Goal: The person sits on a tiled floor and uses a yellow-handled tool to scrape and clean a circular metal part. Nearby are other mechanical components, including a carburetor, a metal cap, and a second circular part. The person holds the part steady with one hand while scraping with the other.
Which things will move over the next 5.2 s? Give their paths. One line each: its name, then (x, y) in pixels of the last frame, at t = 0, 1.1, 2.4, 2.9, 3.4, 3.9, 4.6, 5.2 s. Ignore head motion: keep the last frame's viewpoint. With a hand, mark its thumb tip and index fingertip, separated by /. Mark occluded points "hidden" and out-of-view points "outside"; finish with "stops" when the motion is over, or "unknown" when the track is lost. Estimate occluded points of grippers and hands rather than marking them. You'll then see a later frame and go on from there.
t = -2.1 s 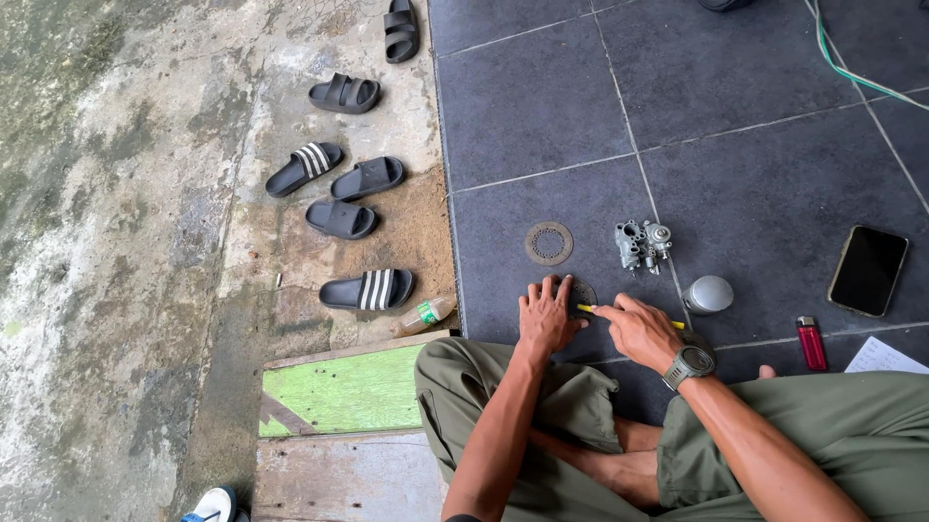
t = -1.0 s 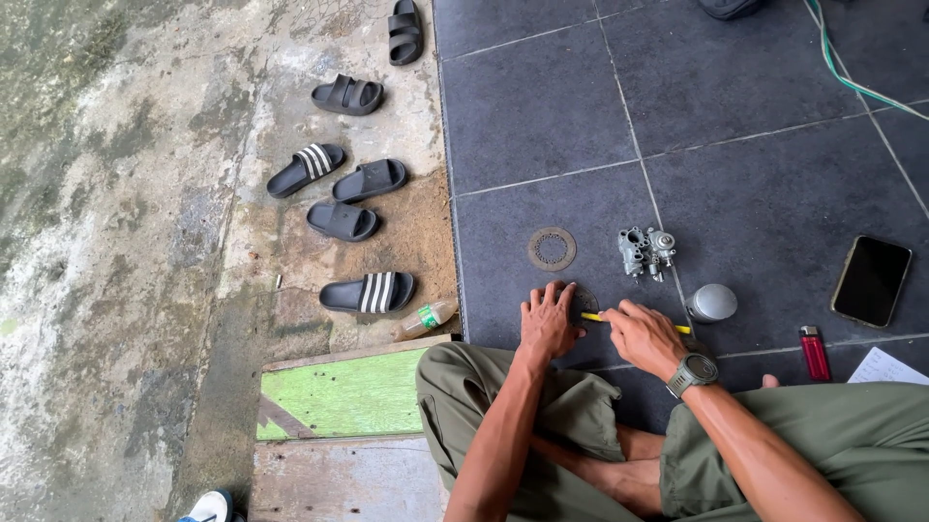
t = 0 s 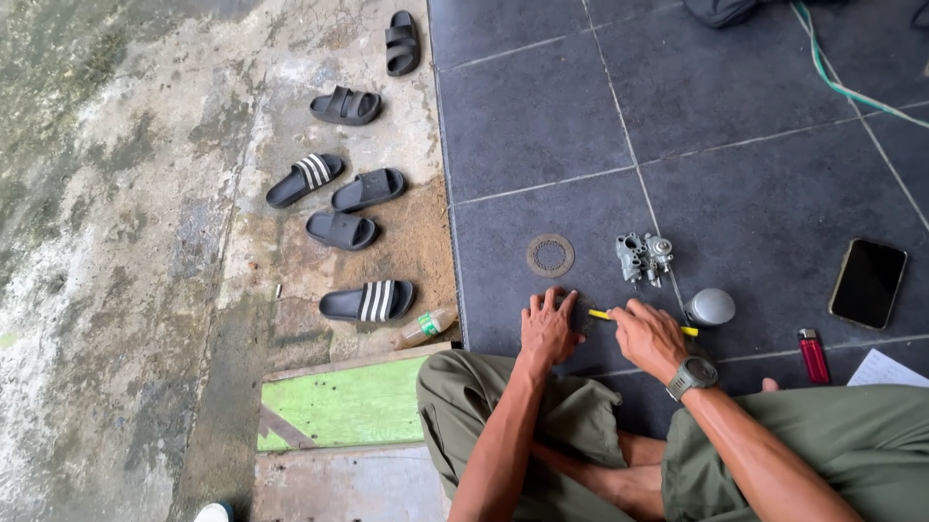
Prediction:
yellow-handled utility knife: (602, 315) (601, 319) (598, 316) (589, 330) (576, 337) (578, 335) (577, 333) (581, 327)
dark metal clutch plate ring: (572, 313) (571, 316) (572, 315) (558, 330) stops
left hand: (583, 341)/(573, 296) (586, 341)/(574, 299) (588, 342)/(555, 296) (562, 357)/(554, 304) (559, 359)/(539, 312) stops
right hand: (621, 323)/(615, 321) (615, 326)/(615, 325) (611, 323)/(607, 316) (603, 336)/(598, 330) (586, 341)/(584, 335) (590, 337)/(587, 337) (591, 342)/(583, 334) (596, 335)/(589, 330)

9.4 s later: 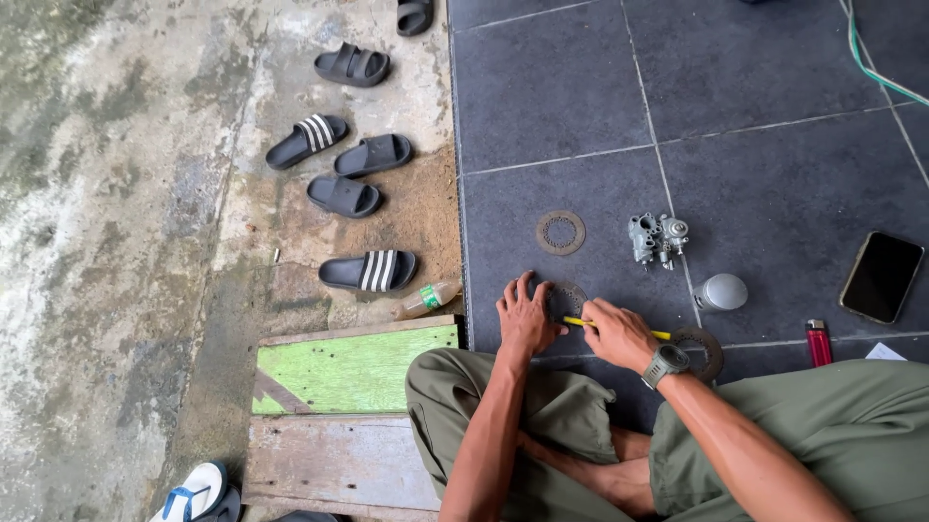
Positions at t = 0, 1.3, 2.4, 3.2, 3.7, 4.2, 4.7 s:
yellow-handled utility knife: (579, 322) (588, 318) (594, 305) (596, 309) (599, 304) (598, 308) (605, 298)
dark metal clutch plate ring: (562, 304) (567, 307) (565, 302) (564, 304) (575, 313) (586, 316) (588, 316)
left hand: (569, 334)/(550, 288) (571, 334)/(556, 289) (572, 329)/(545, 287) (554, 300)/(545, 288) (563, 317)/(561, 311) (576, 326)/(570, 317) (584, 325)/(577, 307)
right hand: (589, 326)/(594, 327) (597, 325)/(594, 311) (601, 312)/(605, 307) (602, 314)/(606, 312) (606, 312)/(604, 302) (602, 317)/(600, 309) (611, 306)/(608, 296)

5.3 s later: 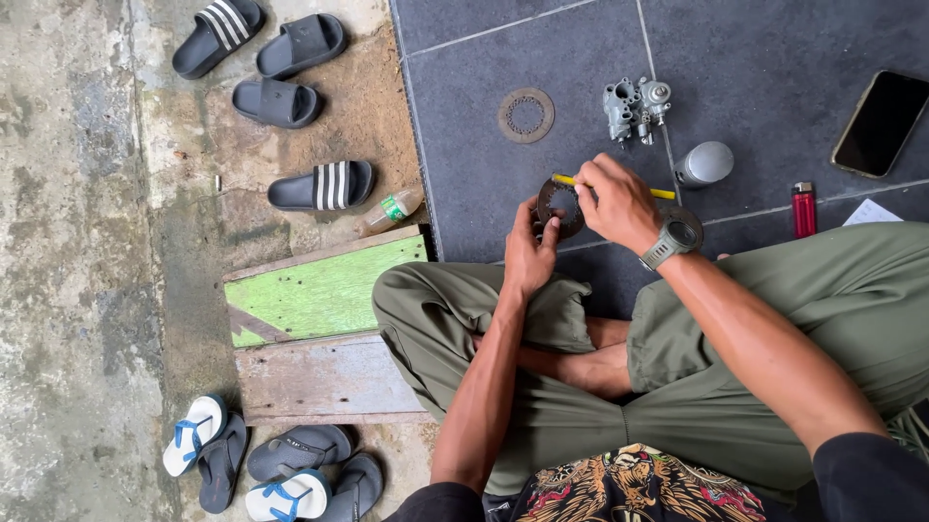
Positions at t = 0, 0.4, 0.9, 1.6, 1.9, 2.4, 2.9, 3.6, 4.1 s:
yellow-handled utility knife: (569, 181) (563, 181) (549, 186) (554, 188) (548, 195) (540, 203) (549, 192) (555, 189) (546, 205)
left hand: (553, 219)/(548, 198) (554, 219)/(552, 202) (548, 212)/(551, 203) (550, 218)/(546, 212) (552, 220)/(549, 211) (517, 204)/(564, 210) (501, 201)/(546, 181) (502, 201)/(549, 179) (512, 198)/(555, 173)
right hand: (580, 189)/(584, 190) (573, 189)/(574, 188) (563, 195)/(560, 191) (562, 194)/(562, 189) (552, 198)/(552, 193) (545, 209)/(543, 204) (555, 197)/(553, 192) (558, 198)/(558, 187) (549, 214)/(549, 201)

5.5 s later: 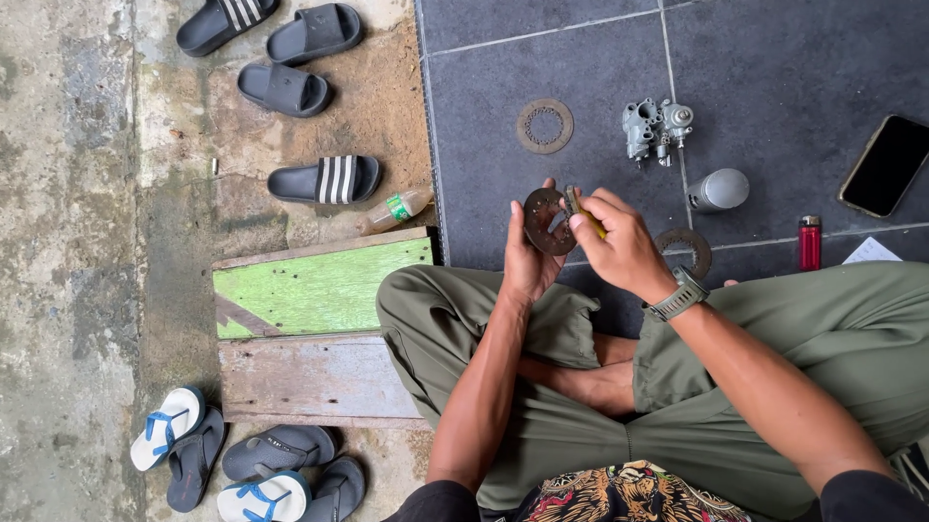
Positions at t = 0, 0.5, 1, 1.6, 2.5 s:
yellow-handled utility knife: (584, 215) (546, 215) (558, 202) (549, 210) (561, 205)
right hand: (576, 216)/(570, 214) (562, 230)/(553, 223) (575, 220)/(567, 215) (567, 226)/(558, 222) (573, 221)/(566, 214)

